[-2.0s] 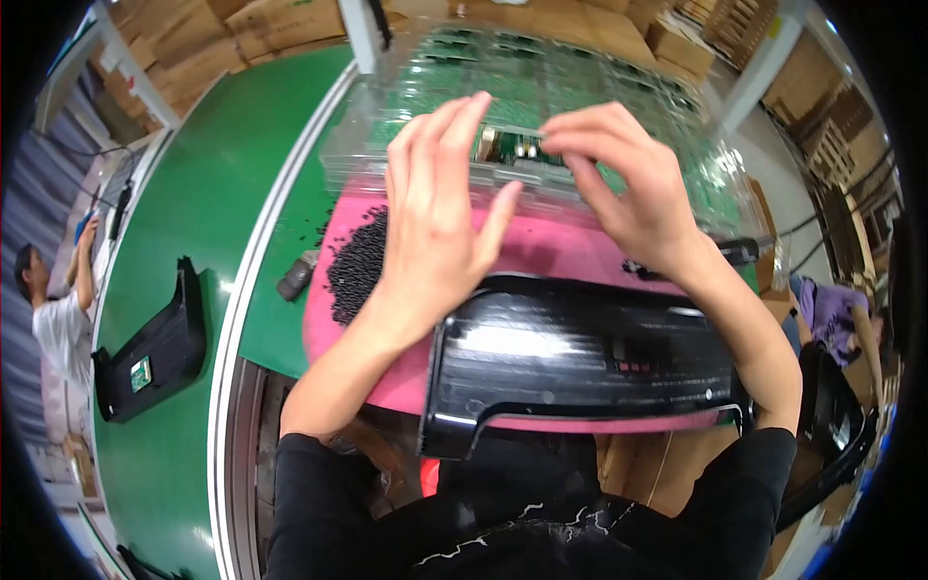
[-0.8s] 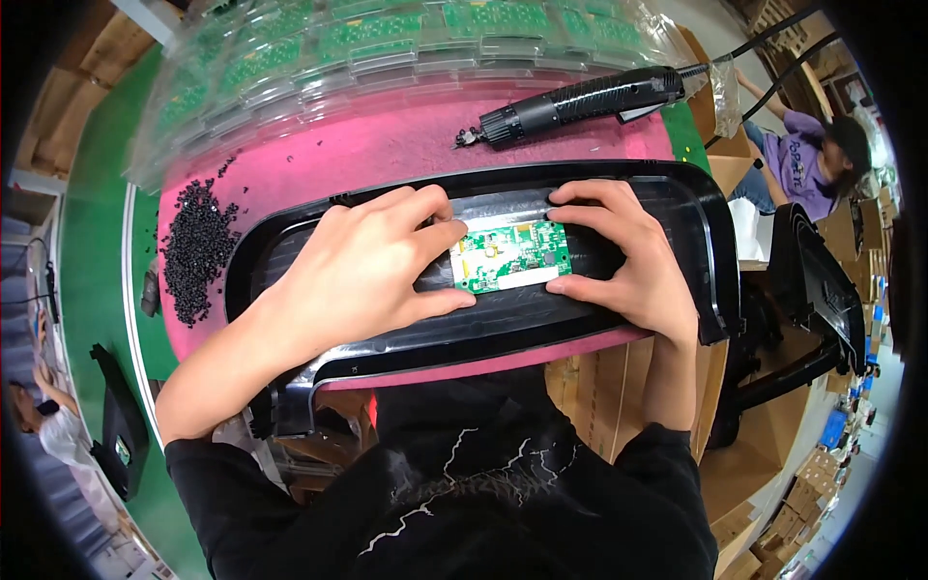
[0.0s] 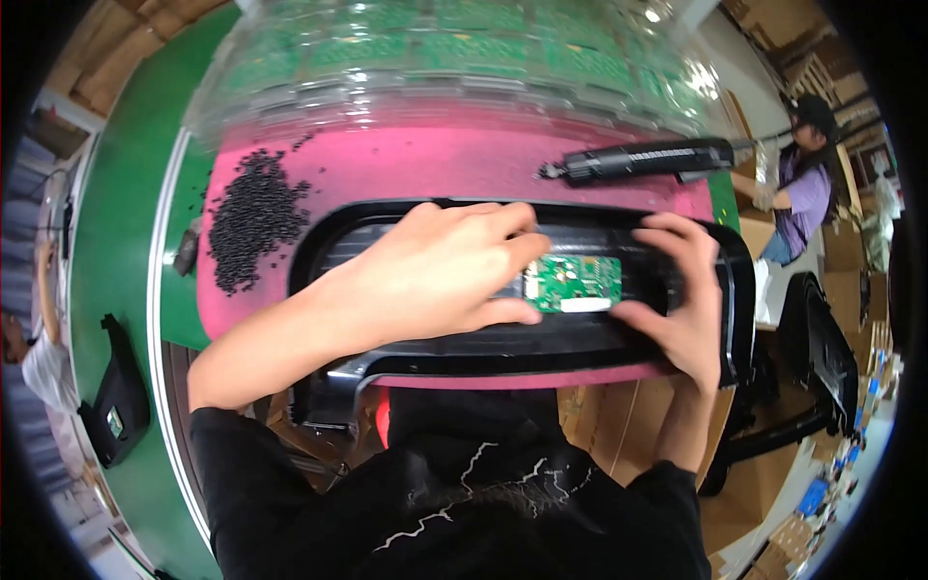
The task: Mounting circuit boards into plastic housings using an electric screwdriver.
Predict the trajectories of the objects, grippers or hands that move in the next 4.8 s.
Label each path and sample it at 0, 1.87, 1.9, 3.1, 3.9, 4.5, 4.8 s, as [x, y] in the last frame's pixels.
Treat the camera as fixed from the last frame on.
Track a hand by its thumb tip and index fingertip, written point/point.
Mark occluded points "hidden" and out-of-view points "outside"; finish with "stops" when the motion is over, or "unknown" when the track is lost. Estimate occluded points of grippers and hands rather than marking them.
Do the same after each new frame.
black electric screwdriver: [645, 159] [678, 223] [693, 234] [743, 214] [680, 300] [695, 327] [682, 327]
left hand: [525, 312]/[534, 244] [461, 231]/[464, 204] [463, 230]/[466, 206] [525, 303]/[503, 282] [523, 286]/[532, 260] [522, 288]/[529, 265] [521, 296]/[523, 267]
right hand: [621, 309]/[643, 238] [826, 231]/[756, 74] [825, 235]/[758, 78] [735, 200]/[709, 174] [830, 442]/[839, 312] [814, 482]/[844, 352] [797, 491]/[832, 343]

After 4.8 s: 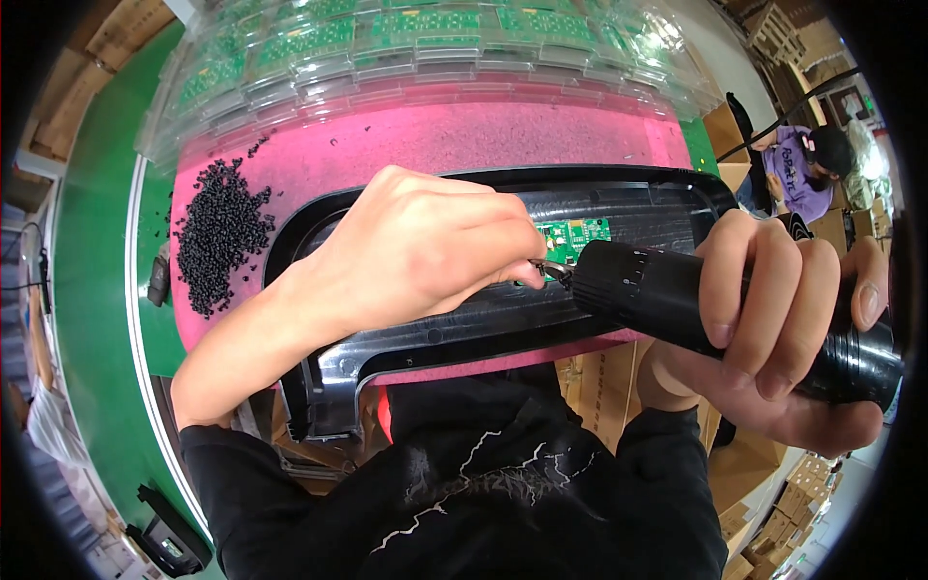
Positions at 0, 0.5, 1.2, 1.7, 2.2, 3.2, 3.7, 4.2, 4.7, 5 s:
black electric screwdriver: [725, 307] [721, 308] [689, 215] [481, 189] [684, 280] [626, 304] [579, 405] [685, 345] [709, 323] [717, 320]
left hand: [517, 278]/[515, 246] [505, 268]/[514, 249] [492, 235]/[468, 228] [474, 251]/[445, 242] [494, 265]/[484, 247] [490, 228]/[449, 236] [479, 263]/[479, 246] [501, 295]/[501, 268] [514, 294]/[516, 270] [519, 298]/[521, 274]
right hand: [836, 459]/[864, 305] [829, 465]/[863, 304] [792, 231]/[684, 122] [617, 149]/[541, 107] [853, 417]/[822, 223] [705, 345]/[619, 203] [624, 423]/[528, 232] [806, 511]/[841, 324] [826, 472]/[847, 308] [829, 451]/[846, 314]

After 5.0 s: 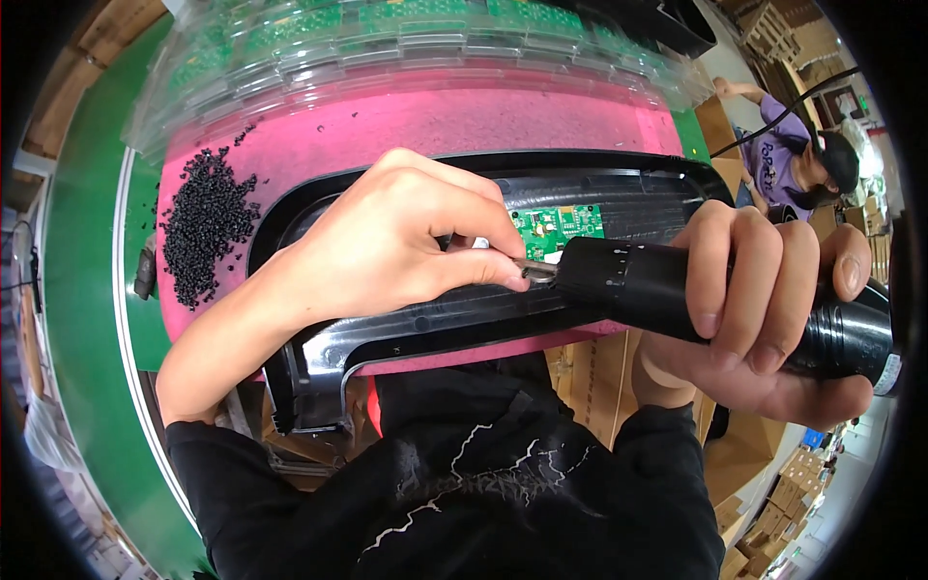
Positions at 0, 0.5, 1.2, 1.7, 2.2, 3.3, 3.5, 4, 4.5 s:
black plastic housing: [493, 287] [493, 287] [493, 287] [502, 297] hidden [101, 456] stops
green circuit board: [554, 232] [554, 232] [554, 232] [558, 285] [27, 288] [71, 469] stops
black electric screwdriver: [718, 297] [763, 232] [756, 197] [815, 165] [749, 123] [740, 123] stops
black plastic housing: [652, 22] [652, 22] [652, 22] [652, 22] [652, 22] outside outside [260, 169] [451, 260]
left hand: [508, 282]/[509, 256] [475, 260]/[499, 199] [481, 206]/[501, 167] [335, 289]/[314, 275] [92, 452]/[78, 436] [64, 401]/[53, 362] [53, 369]/[39, 325] unknown
right hand: [841, 433]/[854, 284] [831, 262]/[758, 151] [786, 220]/[702, 134] [853, 130]/[815, 116] [753, 128]/[784, 105] unknown

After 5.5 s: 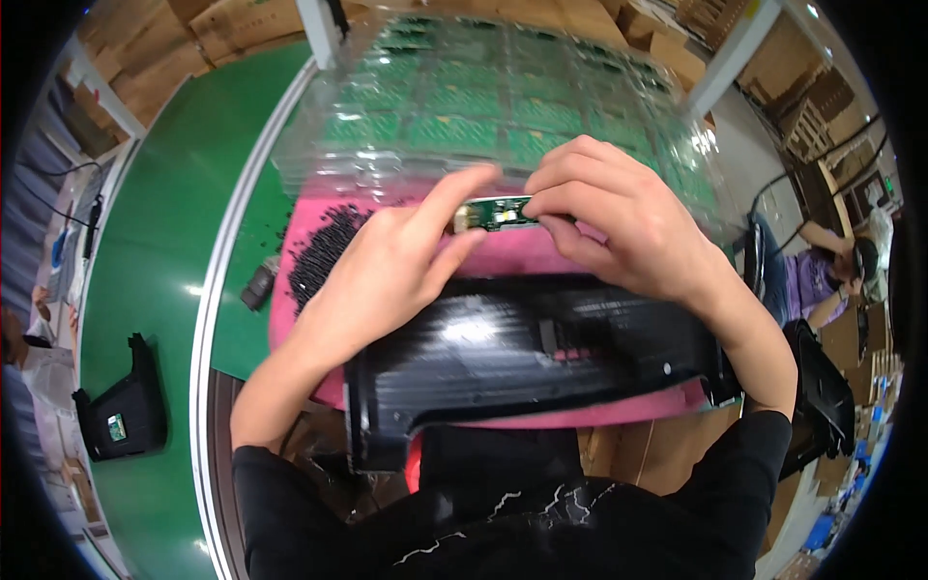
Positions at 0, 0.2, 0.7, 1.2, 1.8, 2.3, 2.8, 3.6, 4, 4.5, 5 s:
black electric screwdriver: [754, 258] [754, 258] [754, 258] [754, 258] [755, 267] [762, 272] [738, 304] [727, 282] [718, 259] [716, 268] [707, 332]
green circuit board: [496, 215] [561, 238] [595, 329] [579, 332] stops
left hand: [475, 243]/[482, 176] [524, 267]/[536, 214] [558, 355]/[575, 305] [544, 358]/[558, 312] [392, 210]/[377, 200] [391, 216]/[381, 209] [578, 325]/[576, 307] [576, 324]/[574, 311] [564, 343]/[563, 330] [560, 341]/[555, 330] [589, 336]/[581, 328]
right hand: [555, 223]/[548, 204] [627, 271]/[625, 222] [636, 351]/[643, 302] [620, 349]/[620, 304] [758, 275]/[779, 247] [752, 278]/[753, 271] [837, 322]/[806, 261] [775, 287]/[725, 255] [729, 263]/[689, 245] [720, 278]/[680, 253] [797, 348]/[765, 304]

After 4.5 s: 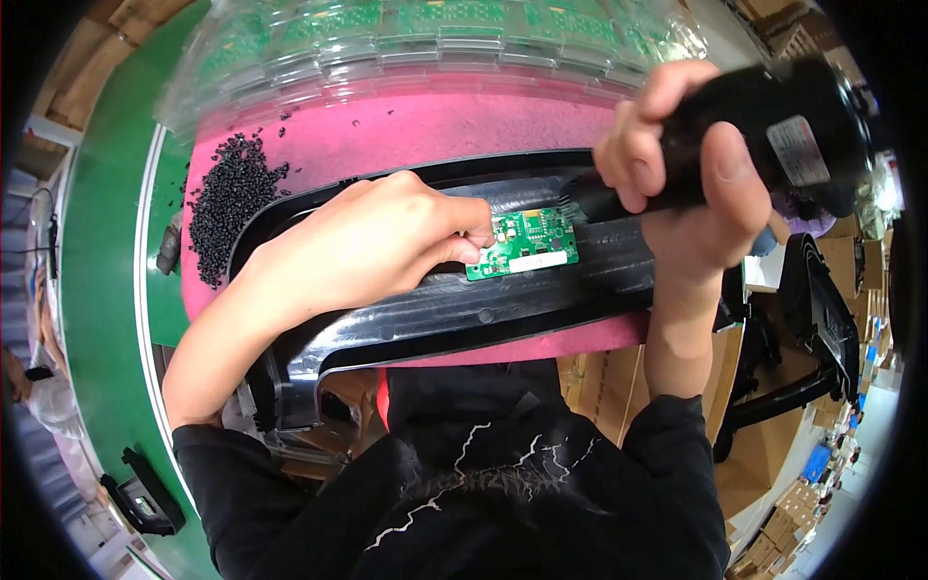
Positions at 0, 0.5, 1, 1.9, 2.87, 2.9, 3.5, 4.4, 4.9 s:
black electric screwdriver: [718, 145] [708, 245] [679, 230] [676, 191] [693, 207] [692, 206] [678, 235] [729, 273] [744, 217]
left hand: [471, 255]/[464, 238] [507, 247]/[494, 235] [452, 139]/[452, 136] [441, 222]/[434, 194] [461, 173]/[447, 159] [454, 150]/[439, 140] [444, 220]/[437, 198] [494, 256]/[498, 217] [463, 211]/[495, 160]
right hand: [736, 134]/[644, 92] [872, 318]/[827, 208] [806, 309]/[675, 156] [838, 250]/[679, 95] [824, 288]/[637, 142] [808, 274]/[615, 143] [365, 520]/[409, 269] [858, 453]/[856, 255] [808, 241]/[701, 156]

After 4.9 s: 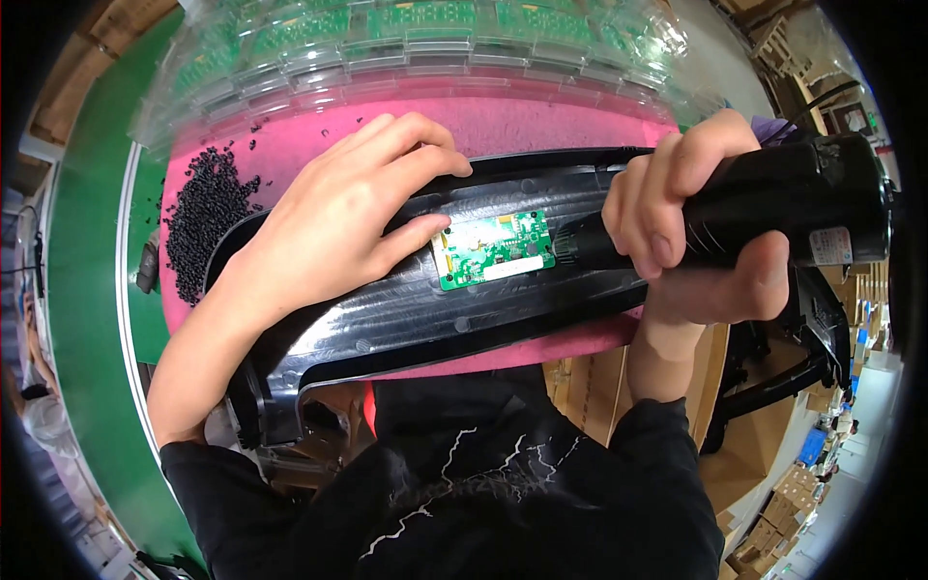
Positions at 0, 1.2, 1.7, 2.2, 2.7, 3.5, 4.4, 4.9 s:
black electric screwdriver: [725, 210] [597, 114] stops
black plastic housing: [464, 268] [505, 251] [71, 253] [66, 292] [88, 407] stops
green circuit board: [494, 249] [497, 270] hidden hidden hidden [84, 429] stops
black plastic housing: hidden hidden [801, 298] [805, 303] hidden [519, 262] [493, 266] [493, 266]
green circuit board: hidden hidden hidden hidden hidden hidden [189, 71] [542, 130]
left hand: [426, 223]/[456, 169] [239, 312]/[243, 293] [73, 364]/[72, 361] [55, 341]/[56, 327] [49, 242]/[54, 194] [333, 227]/[327, 199] [185, 104]/[138, 35] [472, 154]/[494, 84]
right hand: [798, 252]/[676, 156] [841, 274]/[867, 223] [816, 342]/[839, 323] [805, 327]/[810, 318] unknown

